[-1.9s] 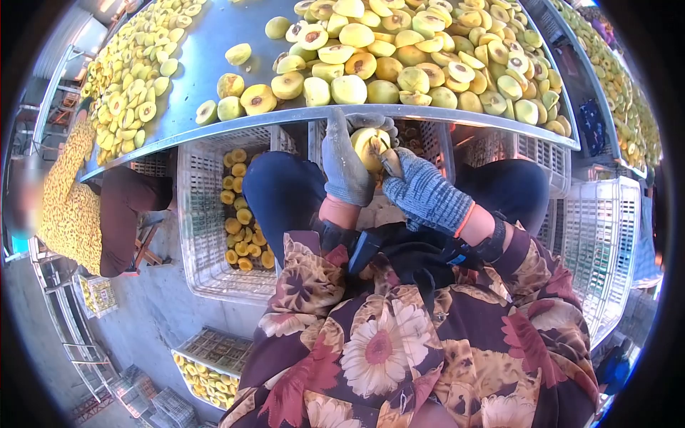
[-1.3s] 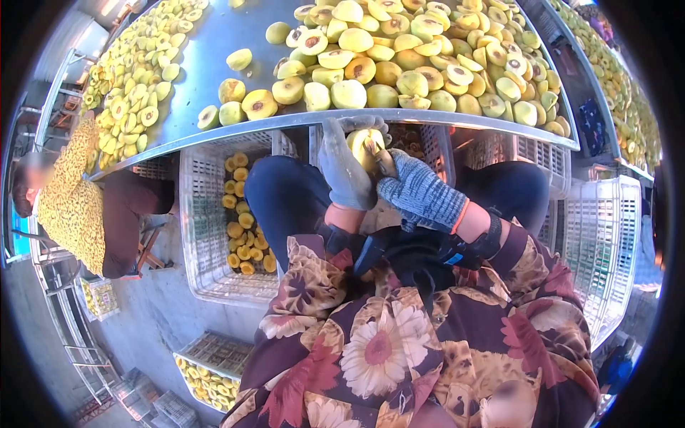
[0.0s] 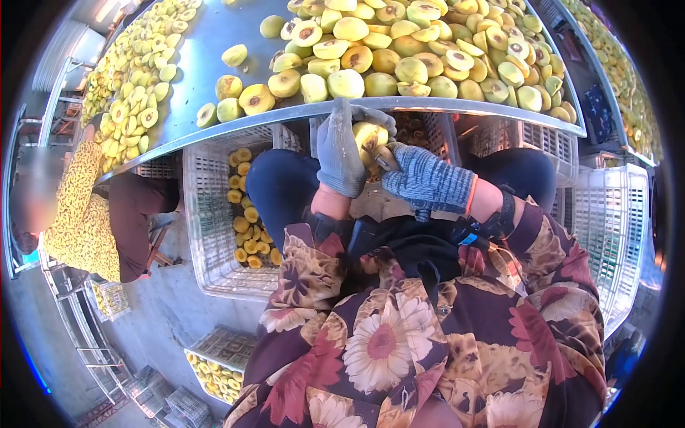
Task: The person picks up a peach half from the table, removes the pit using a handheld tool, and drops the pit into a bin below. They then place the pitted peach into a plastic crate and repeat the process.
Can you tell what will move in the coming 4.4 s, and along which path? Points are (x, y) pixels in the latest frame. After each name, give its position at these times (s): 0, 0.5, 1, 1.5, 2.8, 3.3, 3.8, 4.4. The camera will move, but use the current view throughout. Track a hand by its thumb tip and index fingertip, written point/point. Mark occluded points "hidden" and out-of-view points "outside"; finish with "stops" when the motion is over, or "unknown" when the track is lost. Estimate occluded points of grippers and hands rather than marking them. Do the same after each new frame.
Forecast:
pitting knife with wooden handle: (384, 157) (385, 158) (393, 162) (408, 142) (426, 136) (506, 33) (508, 25) (422, 135)
yellow peach half: (369, 140) (374, 143) (384, 146) (377, 151) hidden hidden hidden hidden
yellow peach half: hidden hidden hidden hidden hidden hidden (496, 36) (381, 124)
left hand: (339, 100)/(382, 120) (341, 103)/(386, 127) (347, 102)/(394, 129) (370, 108)/(385, 117) (393, 148)/(394, 140) (186, 185)/(170, 181) (358, 109)/(343, 79) (407, 126)/(389, 94)
right hand: (380, 178)/(385, 165) (404, 206)/(393, 198) (394, 183)/(388, 177) (428, 153)/(426, 143) (441, 157)/(438, 145) (502, 45)/(504, 43) (495, 36)/(499, 33) (418, 150)/(427, 124)

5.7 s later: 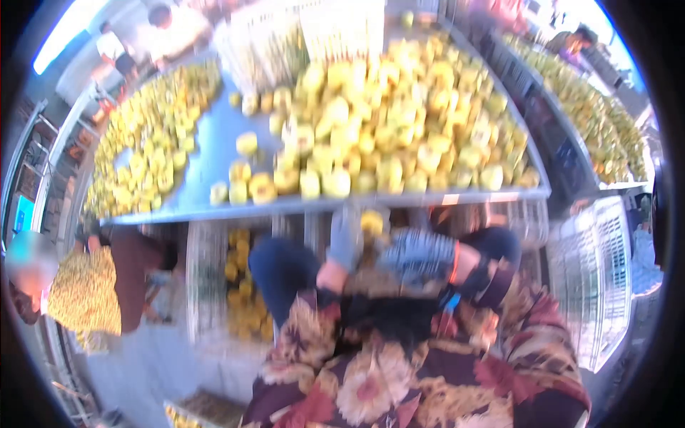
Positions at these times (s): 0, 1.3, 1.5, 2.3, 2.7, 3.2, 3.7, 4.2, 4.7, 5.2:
pitting knife with wooden handle: (377, 246) (408, 126) (406, 142) (388, 228) (376, 231) (374, 239) (375, 243) (376, 240) (381, 242) (379, 250)
yellow peach half: hidden (401, 137) (400, 138) (362, 217) (359, 220) (357, 225) (364, 228) (369, 223) (375, 226) (371, 218)
left hand: (351, 200)/(380, 213) (242, 217)/(233, 206) (293, 204)/(286, 189) (355, 215)/(368, 194) (359, 212)/(363, 202) (340, 211)/(364, 206) (334, 197)/(377, 214) (337, 195)/(379, 205) (345, 194)/(387, 208) (336, 195)/(375, 193)
right hand: (389, 260)/(377, 257) (404, 126)/(410, 136) (404, 133)/(407, 135) (385, 244)/(390, 222) (370, 250)/(375, 231) (370, 256)/(373, 247) (381, 269)/(378, 271) (392, 253)/(378, 260) (392, 249)/(378, 259) (389, 266)/(382, 269)

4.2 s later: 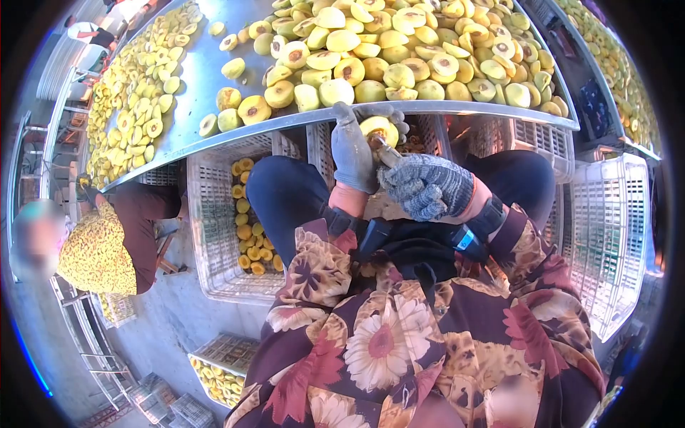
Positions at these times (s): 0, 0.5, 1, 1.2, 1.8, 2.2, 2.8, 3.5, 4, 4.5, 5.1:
pitting knife with wooden handle: (387, 155) (394, 157) (391, 167) (389, 171) (483, 88) (462, 42) (424, 94) (402, 143) (390, 149) (389, 149) (385, 159)
yellow peach half: (378, 134) (385, 136) (380, 128) (368, 121) hidden hidden hidden hidden hidden hidden hidden
yellow peach half: hidden hidden hidden hidden hidden (455, 50) (410, 90) (354, 129) (365, 135) (365, 140) (368, 144)
left hand: (334, 101)/(388, 113) (343, 98)/(399, 114) (333, 102)/(383, 97) (322, 102)/(366, 92) (202, 164)/(194, 157) (348, 110)/(340, 91) (392, 99)/(402, 89) (332, 118)/(356, 106) (342, 117)/(364, 105) (352, 121)/(376, 112) (333, 115)/(370, 116)
right hand: (407, 170)/(390, 180) (407, 166)/(390, 179) (405, 187)/(396, 191) (391, 192)/(389, 186) (472, 99)/(480, 96) (461, 56)/(468, 46) (417, 107)/(428, 86) (394, 160)/(399, 143) (384, 168)/(389, 148) (384, 167)/(388, 149) (383, 179)/(383, 169)

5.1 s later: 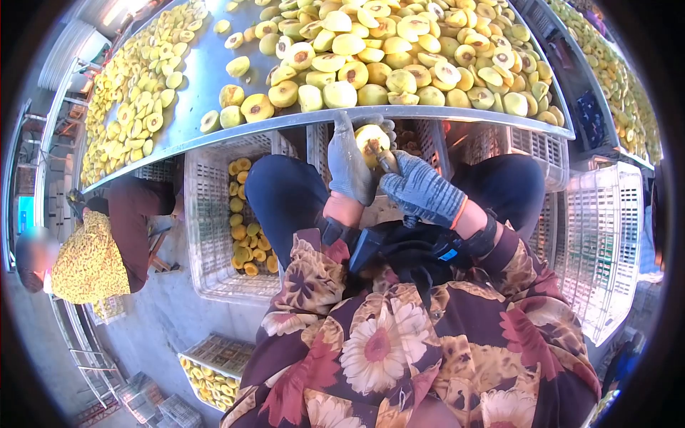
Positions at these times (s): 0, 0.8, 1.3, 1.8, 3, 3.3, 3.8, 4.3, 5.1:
pitting knife with wooden handle: (386, 160) (392, 164) (409, 171) (448, 49) (392, 130) (381, 142) (379, 150) (382, 148) (380, 160)
yellow peach half: (371, 144) (387, 141) (305, 129) hidden hidden hidden hidden hidden hidden
yellow peach half: hidden hidden hidden (443, 72) (354, 126) (360, 139) (359, 143) stops
left hand: (339, 115)/(374, 118) (360, 104)/(399, 121) (294, 119)/(295, 105) (291, 118)/(286, 106) (370, 126)/(360, 98) (369, 124)/(370, 113) (367, 130)/(350, 111) (369, 125)/(352, 108) (372, 131)/(360, 117)
right hand: (384, 180)/(384, 170) (402, 177)/(394, 188) (413, 181)/(413, 175) (432, 60)/(445, 55) (381, 146)/(389, 115) (376, 159)/(377, 136) (377, 171)/(379, 142) (378, 167)/(378, 132) (375, 178)/(379, 156)

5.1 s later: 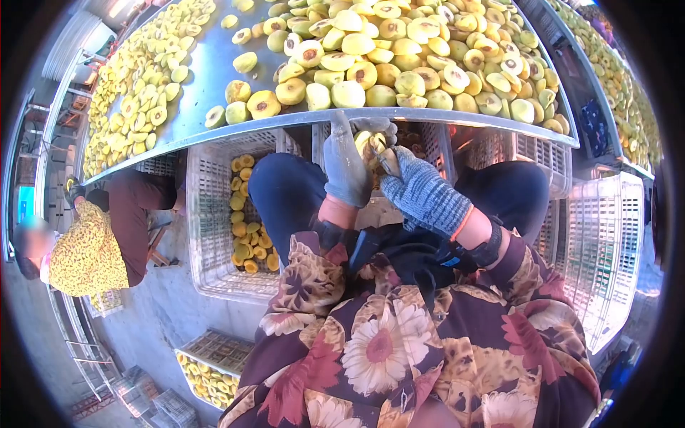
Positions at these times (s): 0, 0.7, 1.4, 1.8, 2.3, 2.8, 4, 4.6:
pitting knife with wooden handle: (389, 162) (384, 166) (382, 173) (393, 170) (419, 160) hidden (439, 120) (434, 116)
left hand: (382, 133)/(370, 118) (339, 109)/(381, 133) (347, 101)/(386, 142) (332, 105)/(380, 116) (210, 147)/(207, 147) (304, 114)/(302, 105) (376, 127)/(396, 113) (383, 117)/(408, 118)
right hand: (382, 180)/(387, 158) (382, 183)/(378, 161) (392, 207)/(383, 204) (404, 190)/(395, 195) (422, 176)/(420, 159) (334, 30)/(339, 4) (424, 125)/(416, 126) (415, 131)/(417, 122)

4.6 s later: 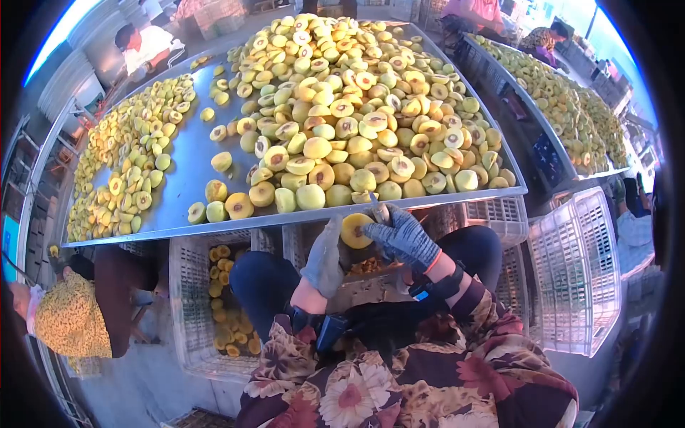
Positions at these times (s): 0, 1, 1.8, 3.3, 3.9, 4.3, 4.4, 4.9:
pitting knife with wooden handle: (380, 212) (422, 97) (419, 101) (385, 92) (390, 98) (340, 127) (344, 95) (337, 71)
yellow peach half with reddish pit: (358, 230) (386, 171) stops
pale peach half with red center: hidden hidden hidden hidden (381, 129) (345, 150) stops
left hand: (337, 221)/(359, 217) (329, 193)/(349, 189) (335, 198)/(351, 196) (352, 206)/(364, 204) (353, 207)/(367, 206) (353, 206)/(367, 207) (350, 206)/(365, 206) (348, 209)/(360, 205)
right hand: (364, 228)/(367, 218) (409, 104)/(419, 113) (415, 107)/(419, 101) (378, 101)/(395, 101) (387, 105)/(391, 105) (340, 141)/(341, 124) (338, 110)/(344, 96) (335, 75)/(347, 71)

